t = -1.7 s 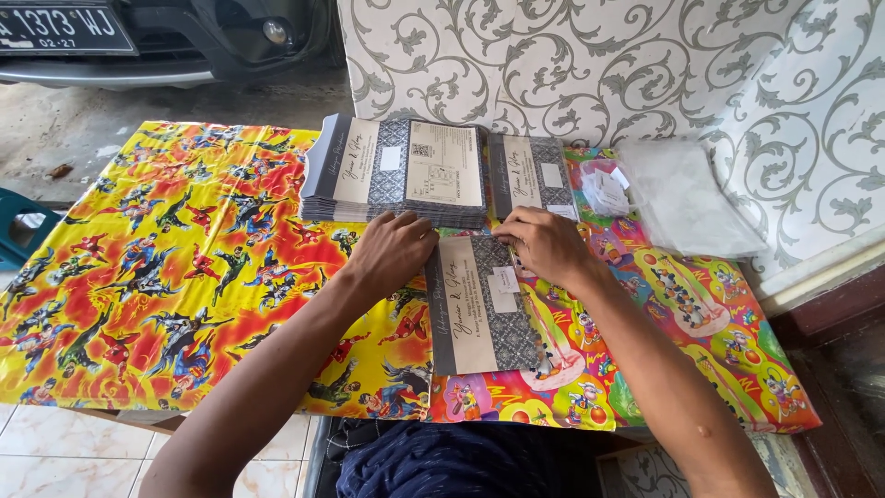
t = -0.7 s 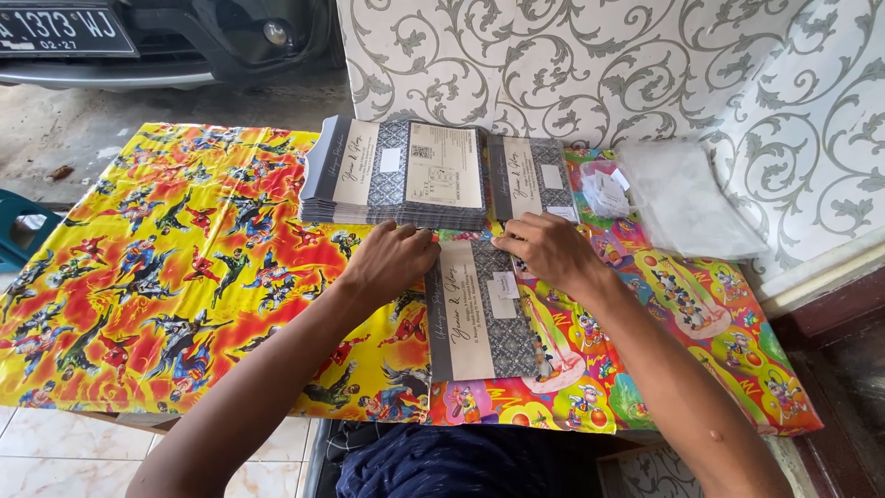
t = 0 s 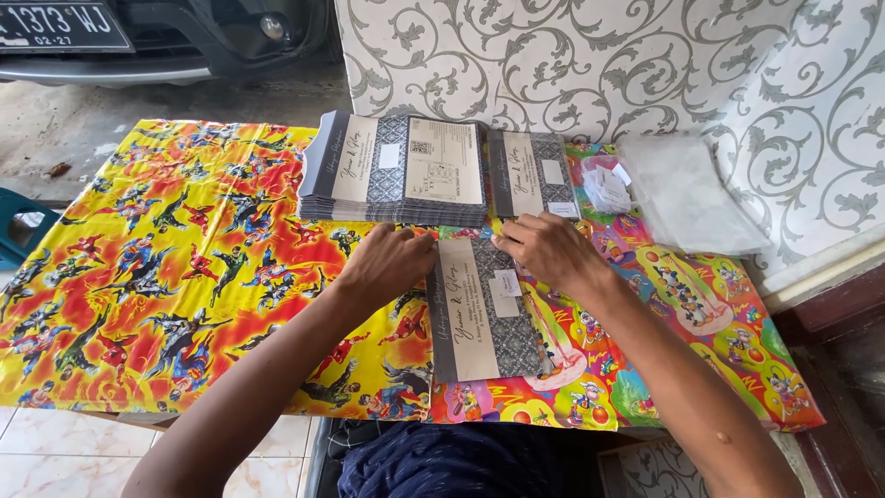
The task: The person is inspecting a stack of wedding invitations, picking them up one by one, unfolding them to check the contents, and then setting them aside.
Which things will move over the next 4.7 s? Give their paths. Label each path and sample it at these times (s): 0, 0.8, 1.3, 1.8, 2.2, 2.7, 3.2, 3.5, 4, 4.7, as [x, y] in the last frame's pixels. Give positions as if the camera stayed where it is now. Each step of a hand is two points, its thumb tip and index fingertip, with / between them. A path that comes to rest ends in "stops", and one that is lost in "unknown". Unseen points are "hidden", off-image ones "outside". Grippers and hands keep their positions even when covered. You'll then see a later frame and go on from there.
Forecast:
left hand: [411, 266]/[421, 257] [403, 250]/[428, 261] [403, 248]/[427, 256] [405, 247]/[427, 259] [410, 245]/[425, 257] stops
right hand: [506, 245]/[506, 247] [531, 247]/[514, 252] [431, 247]/[460, 242] [423, 243]/[444, 243] [427, 242]/[455, 246] [424, 241]/[456, 244] stops

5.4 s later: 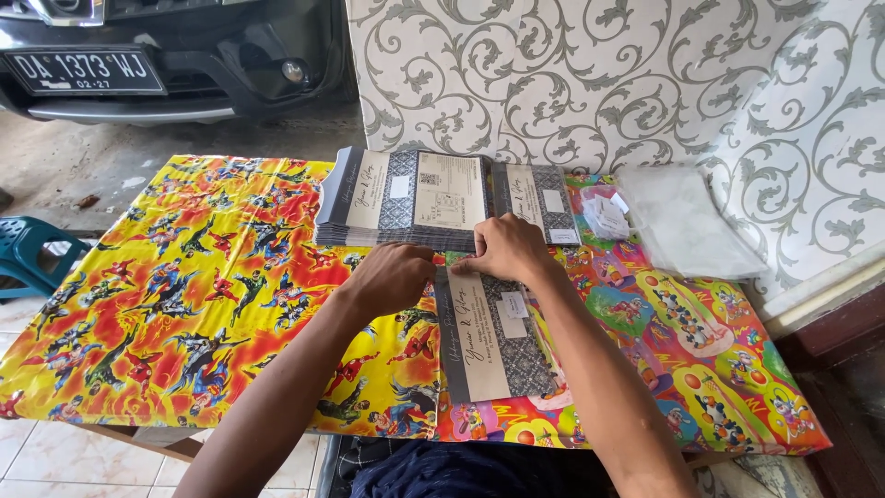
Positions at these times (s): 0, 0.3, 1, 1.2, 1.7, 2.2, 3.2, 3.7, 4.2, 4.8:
right hand: [449, 270]/[484, 261] [448, 270]/[483, 262] [448, 270]/[483, 263] [450, 270]/[485, 265] [462, 270]/[499, 263] [488, 266]/[521, 261] [438, 258]/[484, 269] [430, 267]/[476, 281] [431, 267]/[476, 282] [447, 272]/[490, 268]

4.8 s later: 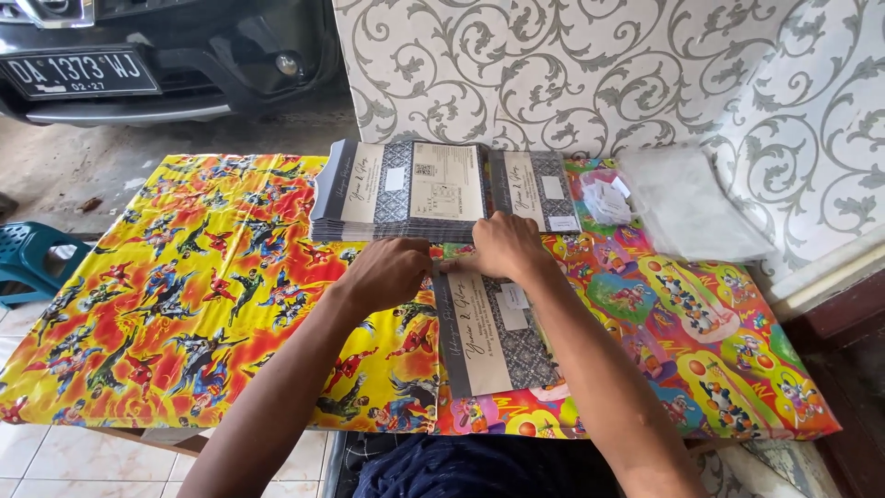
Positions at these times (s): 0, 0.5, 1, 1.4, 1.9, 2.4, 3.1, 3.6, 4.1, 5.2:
folded wedding invitation in clear plastic sleeve: [495, 322] [494, 322] [494, 323] [494, 322] [495, 321] [495, 322] [495, 323] [490, 320] [498, 320] [515, 194]
left hand: [420, 265]/[432, 275] [421, 268]/[429, 278] [422, 267]/[429, 278] [422, 269]/[433, 280] [422, 268]/[430, 279] [422, 267]/[430, 279] [425, 268]/[433, 280] [428, 264]/[434, 265] [464, 307]/[457, 241] [451, 253]/[451, 229]
right hand: [443, 264]/[487, 258] [455, 264]/[507, 255] [466, 262]/[515, 254] [477, 263]/[526, 258] [487, 260]/[537, 254] [499, 259]/[541, 262] [501, 258]/[539, 263] [494, 252]/[538, 263] [508, 285]/[528, 251] [577, 182]/[588, 173]

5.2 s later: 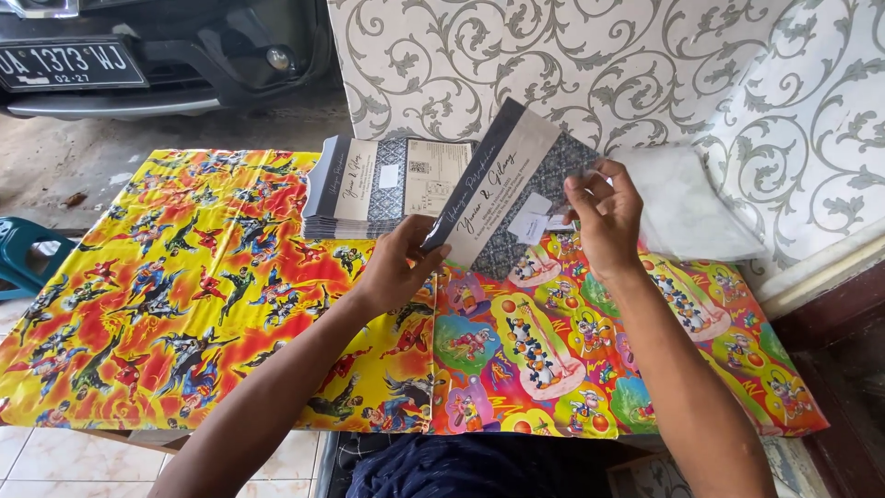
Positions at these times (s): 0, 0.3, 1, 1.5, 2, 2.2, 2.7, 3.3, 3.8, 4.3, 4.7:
folded wedding invitation in clear plastic sleeve: [509, 191] [488, 175] [496, 176] [500, 181] [491, 201] [477, 198] [481, 174] [468, 186] [482, 215] [474, 224] [476, 224]
left hand: [445, 250]/[444, 226] [441, 245]/[433, 230] [434, 234]/[427, 211] [442, 242]/[436, 214] [440, 246]/[430, 210] [442, 251]/[434, 214] [453, 258]/[441, 241] [445, 249]/[435, 237] [414, 217]/[391, 181] [393, 201]/[387, 180] [404, 211]/[398, 187]
right hand: [571, 179]/[582, 171] [522, 214]/[524, 206] [524, 210]/[525, 210] [522, 215]/[527, 220] [526, 229]/[528, 236] [513, 232]/[518, 236] [506, 228]/[508, 239] [495, 238]/[500, 243] [538, 229]/[538, 215] [531, 237]/[523, 222] [526, 233]/[524, 220]

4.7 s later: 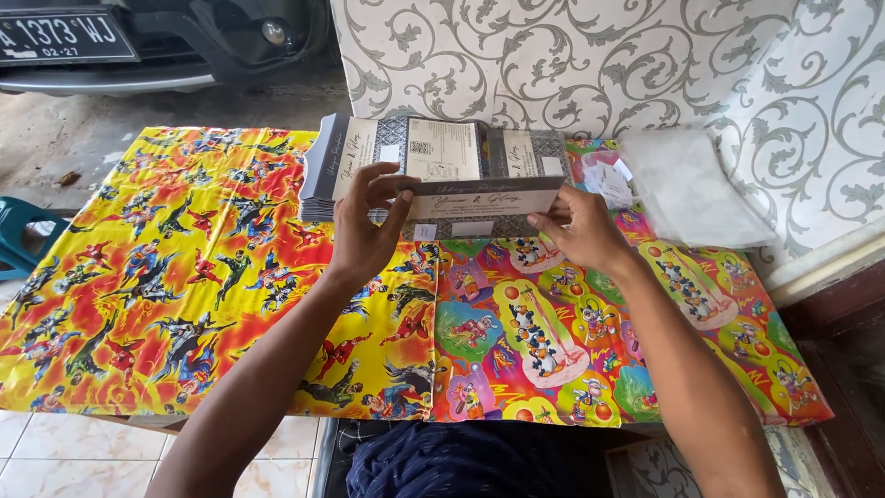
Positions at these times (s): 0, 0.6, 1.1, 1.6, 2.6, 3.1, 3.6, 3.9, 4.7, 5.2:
folded wedding invitation in clear plastic sleeve: [481, 208] [491, 158] [517, 156] [526, 157] [475, 185] [469, 179] [463, 176] [526, 134] [533, 178] [533, 170]
left hand: [406, 193]/[400, 168] [436, 221]/[437, 218] [431, 225]/[418, 192] [436, 227]/[425, 195] [433, 221]/[434, 220] [428, 213]/[425, 212] [423, 211]/[425, 203] [424, 210]/[426, 186] [432, 224]/[434, 194] [432, 225]/[437, 197]
right hand: [532, 218]/[531, 204] [526, 196]/[536, 181] [543, 188]/[549, 203] [532, 205]/[543, 204] [519, 219]/[534, 157] [497, 244]/[534, 157] [479, 266]/[509, 171] [523, 218]/[573, 131] [551, 227]/[565, 177] [551, 225]/[572, 175]

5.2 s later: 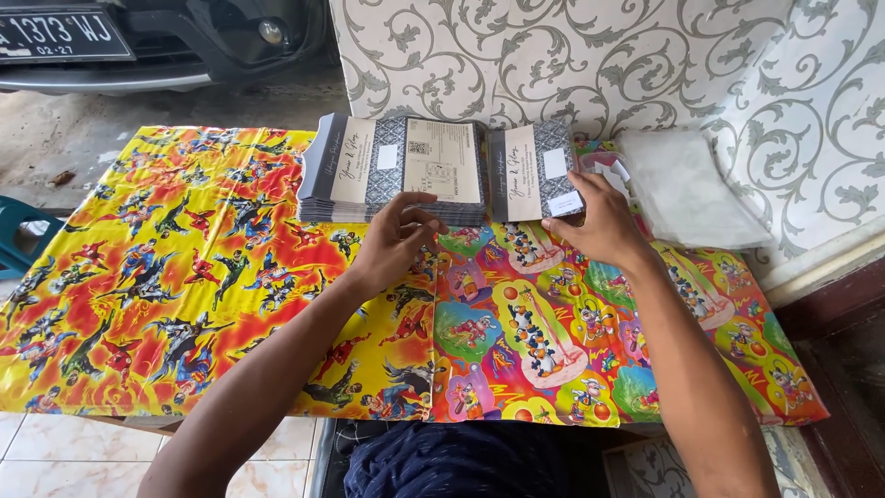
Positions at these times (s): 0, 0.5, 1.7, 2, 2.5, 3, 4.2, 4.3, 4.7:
unfolded grey and cream wedding invitation: [390, 159] [390, 159] [390, 159] [390, 159] [390, 159] [393, 159] [399, 184] [404, 190] [410, 204]
left hand: [432, 226]/[436, 198] [432, 226]/[437, 201] [428, 223]/[433, 199] [429, 222]/[434, 199] [425, 225]/[433, 202] [410, 220]/[417, 192] [425, 221]/[430, 219] [433, 226]/[439, 225] [446, 243]/[451, 245]
right hand: [550, 226]/[571, 176] [551, 224]/[558, 188] [546, 208]/[557, 198] [550, 211]/[559, 209] [546, 216]/[559, 216] [528, 221]/[539, 218] [482, 237]/[496, 223] [475, 246]/[489, 222] [476, 245]/[482, 232]

